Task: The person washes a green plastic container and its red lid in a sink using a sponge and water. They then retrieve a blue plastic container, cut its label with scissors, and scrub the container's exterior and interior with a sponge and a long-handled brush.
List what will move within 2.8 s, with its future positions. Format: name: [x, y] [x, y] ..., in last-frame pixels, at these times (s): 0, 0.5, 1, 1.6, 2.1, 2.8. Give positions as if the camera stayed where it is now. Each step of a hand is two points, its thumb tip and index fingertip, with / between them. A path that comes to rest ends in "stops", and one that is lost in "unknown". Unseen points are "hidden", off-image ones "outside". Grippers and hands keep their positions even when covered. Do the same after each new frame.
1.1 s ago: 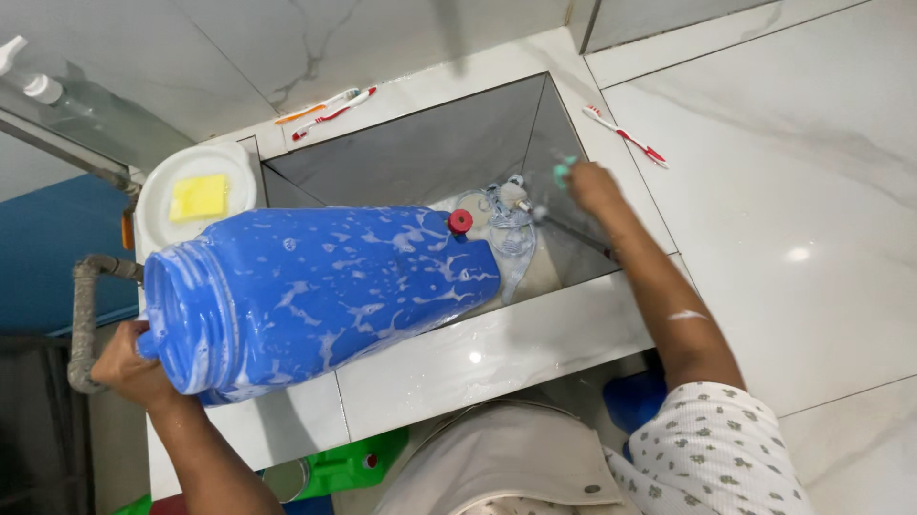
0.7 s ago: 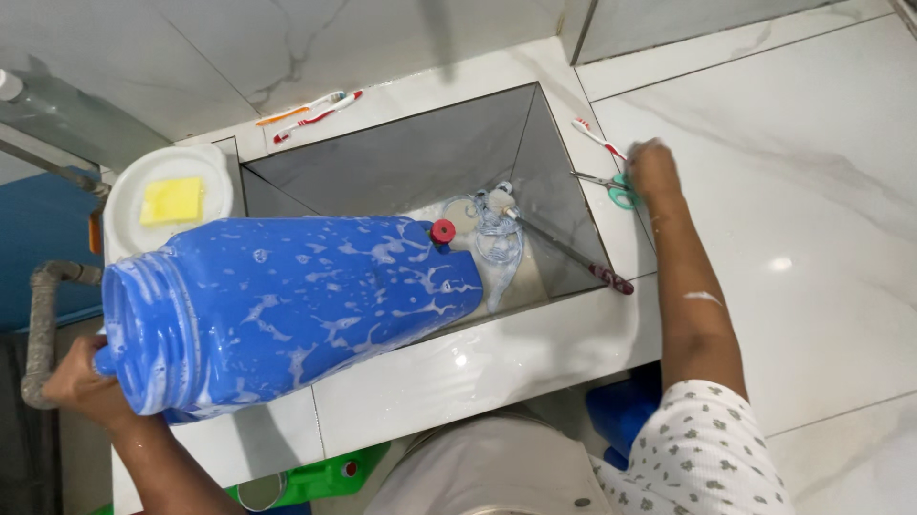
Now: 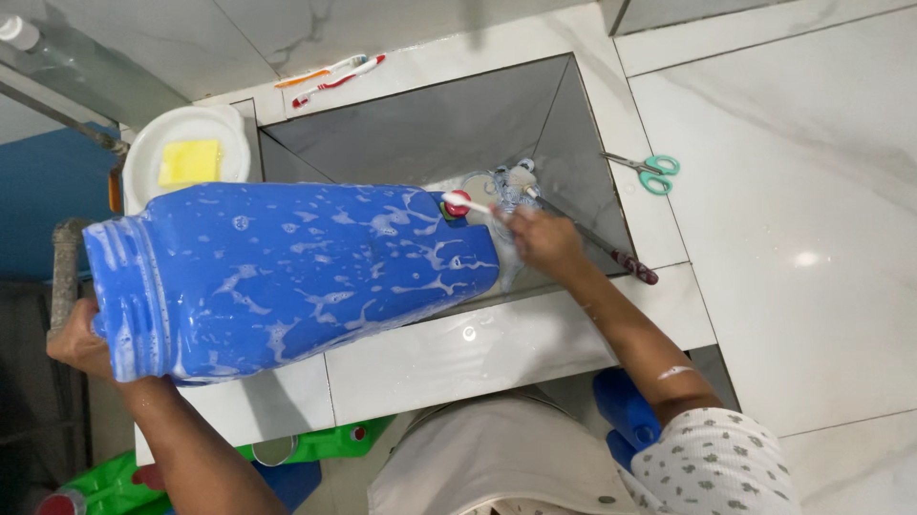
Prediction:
blue plastic water container: [294, 278] [295, 273] [256, 286] [240, 276] [294, 286] [325, 287]
red and white toothbrush: [490, 212] [485, 225] [472, 222] [461, 188] [472, 200] [489, 223]
left hand: [123, 294]/[120, 324] [113, 293]/[112, 326] [40, 353]/[65, 327] [70, 326]/[46, 311] [116, 303]/[110, 320] [190, 301]/[155, 321]
right hand: [519, 230]/[495, 204] [516, 241]/[486, 218] [507, 232]/[479, 217] [476, 218]/[467, 204] [506, 211]/[486, 192] [523, 226]/[496, 209]

